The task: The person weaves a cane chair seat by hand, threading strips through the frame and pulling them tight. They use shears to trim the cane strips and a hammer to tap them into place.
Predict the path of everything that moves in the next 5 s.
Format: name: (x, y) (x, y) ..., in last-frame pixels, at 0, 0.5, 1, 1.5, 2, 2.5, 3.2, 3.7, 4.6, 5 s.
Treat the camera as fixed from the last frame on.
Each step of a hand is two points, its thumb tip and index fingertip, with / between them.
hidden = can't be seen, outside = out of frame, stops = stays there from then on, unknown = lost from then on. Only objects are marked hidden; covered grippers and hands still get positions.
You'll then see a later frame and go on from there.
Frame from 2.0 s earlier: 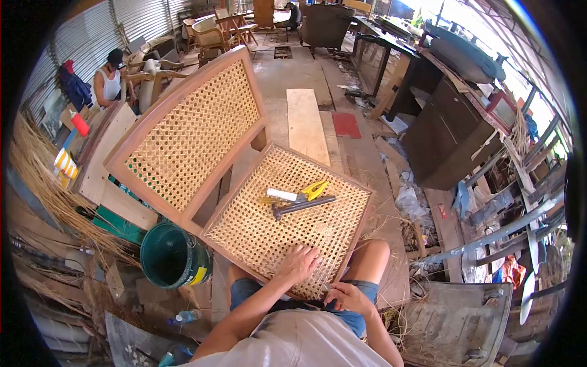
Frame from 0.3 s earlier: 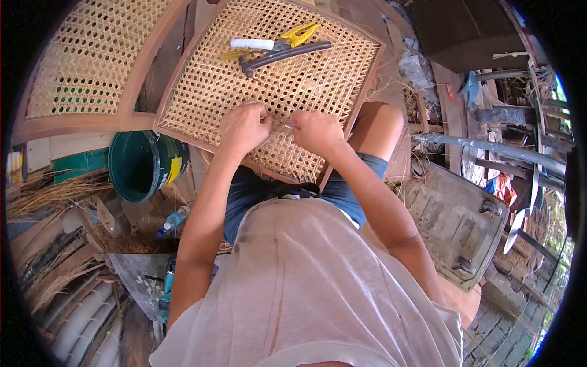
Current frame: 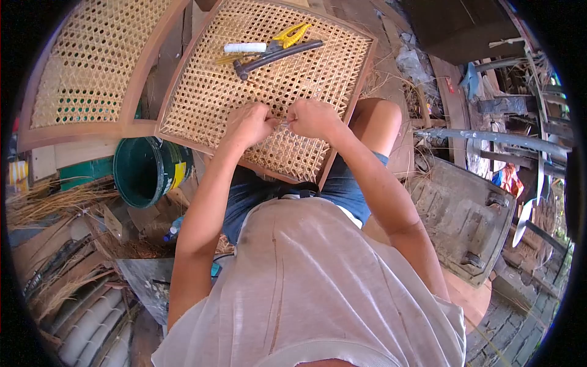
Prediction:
small silver metal weaving tool: (285, 119) (290, 118) (346, 83) (299, 119) (305, 120) (286, 122) (285, 124) (306, 117) (296, 118) (304, 114)
long thin cane strip: (278, 120) (275, 119) (321, 95) (282, 112) (273, 117) (277, 137) (277, 132) (298, 106) (289, 116) (292, 119)
left hand: (272, 122)/(266, 120) (269, 123)/(263, 122) (313, 102)/(316, 101) (275, 109)/(269, 109) (271, 134)/(272, 139) (282, 163)/(281, 162) (286, 152)/(284, 153) (286, 111)/(283, 114) (286, 119)/(280, 115) (283, 125)/(278, 115)
right hand: (295, 125)/(295, 120) (298, 128)/(304, 122) (339, 96)/(347, 98) (314, 124)/(314, 124) (311, 124)/(314, 123) (293, 125)/(295, 126) (300, 133)/(299, 131) (318, 120)/(320, 121) (309, 121)/(310, 118) (316, 118)/(318, 115)

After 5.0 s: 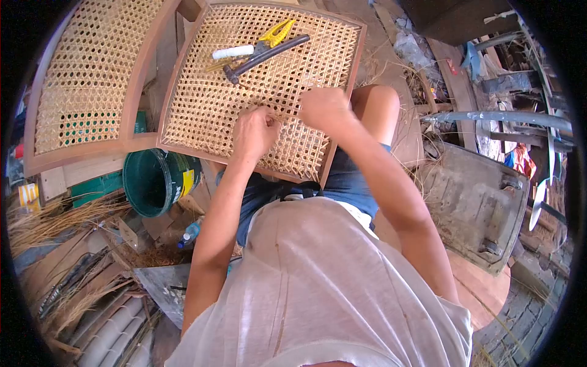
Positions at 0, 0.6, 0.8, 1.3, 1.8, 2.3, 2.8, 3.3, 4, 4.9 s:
small silver metal weaving tool: (297, 110) (308, 103) (333, 92) (334, 99) (301, 108) (362, 75) (411, 55) (410, 58) (416, 72) (466, 63)
long thin cane strip: (286, 117) (290, 113) (298, 107) (255, 130) (251, 130) (358, 79) (372, 76) (370, 79) (374, 87) (396, 81)
left hand: (277, 124)/(272, 115) (277, 123)/(274, 120) (271, 116)/(265, 111) (230, 130)/(234, 141) (226, 139)/(224, 151) (273, 125)/(266, 124) (266, 126)/(265, 122) (269, 129)/(266, 119) (275, 134)/(271, 120) (294, 119)/(287, 104)
right hand: (309, 113)/(312, 110) (318, 111)/(318, 108) (334, 99)/(338, 97) (320, 108)/(311, 103) (312, 107)/(302, 102) (390, 62)/(385, 54) (411, 55)/(408, 45) (410, 56)/(411, 50) (413, 71)/(416, 66) (448, 51)/(442, 51)

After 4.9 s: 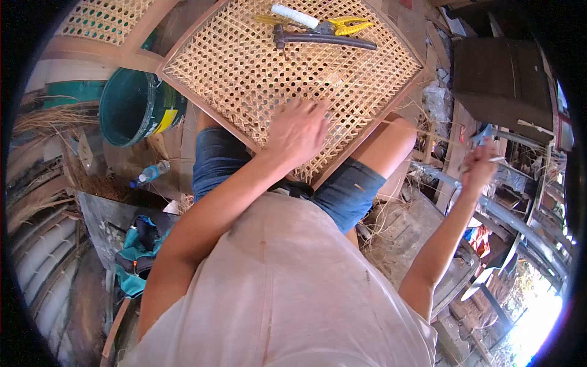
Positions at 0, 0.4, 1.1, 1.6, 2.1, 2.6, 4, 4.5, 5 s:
small silver metal weaving tool: (494, 160) (452, 145) (339, 123) (323, 108) (339, 111) (355, 115) (398, 118) (338, 109) (427, 112)
long thin cane strip: (427, 134) (397, 123) (321, 104) (316, 103) (329, 102) (344, 104) (356, 104) (320, 108) (401, 114)
left hand: (324, 120)/(325, 102) outside (308, 99)/(305, 99) (307, 101)/(300, 96) (322, 97)/(311, 89) (337, 98)/(333, 97) (317, 107)/(313, 101) (305, 98)/(301, 107) (320, 113)/(312, 112)
right hand: (487, 141)/(482, 137) (398, 130)/(401, 112) (349, 134)/(348, 130) (332, 119)/(332, 117) (351, 118)/(357, 116) (367, 126)/(366, 126) (400, 128)/(404, 130) (343, 117)/(345, 109) (428, 124)/(429, 116)

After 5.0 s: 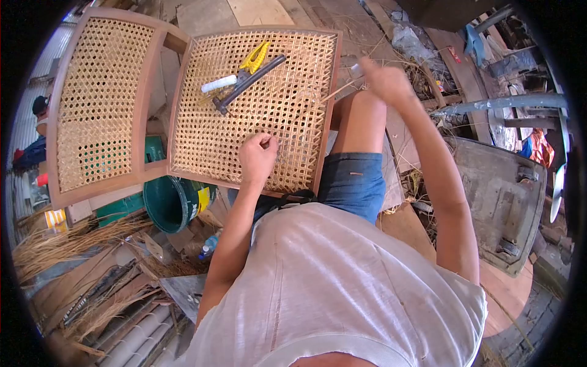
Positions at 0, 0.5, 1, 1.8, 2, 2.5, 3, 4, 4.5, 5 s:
small silver metal weaving tool: (357, 70) (396, 47) outside (292, 120) (296, 116) (305, 107) (315, 97) (300, 107) (351, 82) (329, 99)
long thin cane strip: (338, 91) (357, 77) (292, 49) (280, 118) (277, 121) (287, 120) (304, 95) (293, 104) (307, 105) (309, 106)
left hand: (275, 139)/(270, 142) (270, 138)/(268, 137) (256, 73)/(280, 76) (269, 126)/(269, 125) (267, 124)/(263, 127) (280, 126)/(274, 125) (297, 99)/(300, 99) (294, 123)/(290, 119) (291, 121)/(291, 114) (294, 124)/(293, 118)
right hand: (367, 78)/(362, 71) (397, 49)/(398, 42) (309, 21)/(307, 12) (305, 123)/(309, 122) (301, 127)/(302, 126) (302, 119)/(307, 116) (325, 100)/(335, 95) (308, 114)/(314, 106) (338, 92)/(354, 91) (341, 115)/(343, 111)

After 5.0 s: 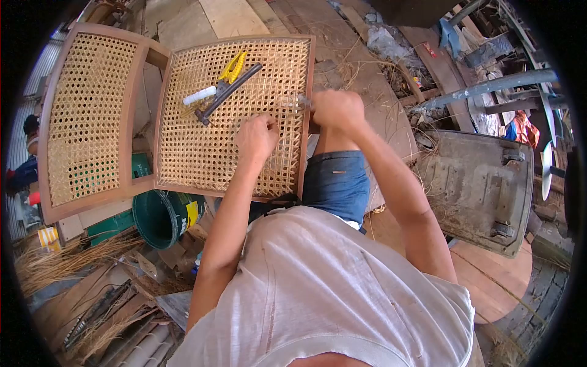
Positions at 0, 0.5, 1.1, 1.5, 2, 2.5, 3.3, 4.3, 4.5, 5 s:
small silver metal weaving tool: (305, 101) (302, 104) (313, 81) (343, 64) (378, 14) (296, 113) (282, 117) (312, 92) (319, 86) (293, 107)
long thin cane strip: (286, 110) (280, 113) (305, 98) (317, 89) (310, 79) (273, 105) (273, 117) (270, 97) (296, 99) (286, 107)
left hand: (273, 128)/(272, 123) (270, 127)/(256, 111) (268, 130)/(266, 126) (267, 131)/(266, 129) (271, 103)/(273, 98) (259, 106)/(257, 105) (261, 118)/(258, 120) (263, 106)/(266, 105) (281, 109)/(279, 107) (275, 107)/(274, 107)
right hand: (318, 115)/(320, 111) (289, 122)/(286, 117) (325, 83)/(318, 75) (356, 60)/(348, 54) (348, 15)/(345, 10) (310, 115)/(311, 110) (295, 118)/(296, 117) (309, 102)/(317, 98) (323, 86)/(341, 80) (308, 106)/(310, 107)

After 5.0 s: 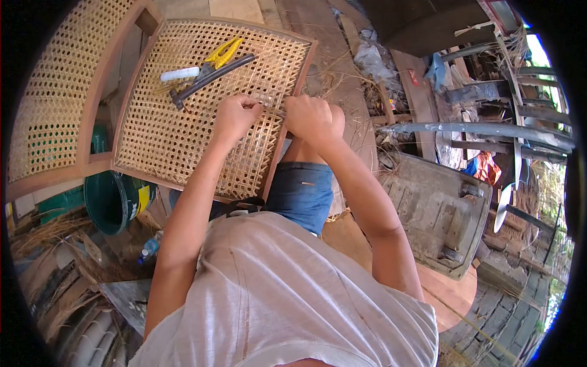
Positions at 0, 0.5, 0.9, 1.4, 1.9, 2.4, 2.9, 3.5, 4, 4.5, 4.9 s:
small silver metal weaving tool: (279, 111) (274, 111) (284, 109) (297, 107) (284, 106) (282, 110) (321, 90) hidden hidden (208, 171) (224, 174)
long thin cane strip: (271, 108) (269, 108) (280, 112) (290, 116) (290, 94) (285, 93) (301, 100) (327, 89) (313, 112) (298, 115) (298, 115)
left hand: (260, 106)/(258, 105) (265, 109)/(260, 106) (261, 113)/(265, 102) (239, 122)/(239, 102) (236, 120)/(237, 107) (259, 120)/(253, 121) (258, 122)/(258, 118) (255, 125)/(251, 109) (239, 166)/(224, 140) (186, 146)/(161, 131) unknown
right hand: (295, 114)/(296, 115) (287, 115)/(289, 114) (298, 108)/(309, 103) (290, 118)/(293, 115) (294, 112)/(292, 103) (298, 114)/(288, 102) (338, 93)/(331, 85) (374, 73)/(370, 67) (353, 76)/(356, 69) (213, 181)/(208, 170) (224, 76)/(205, 67)

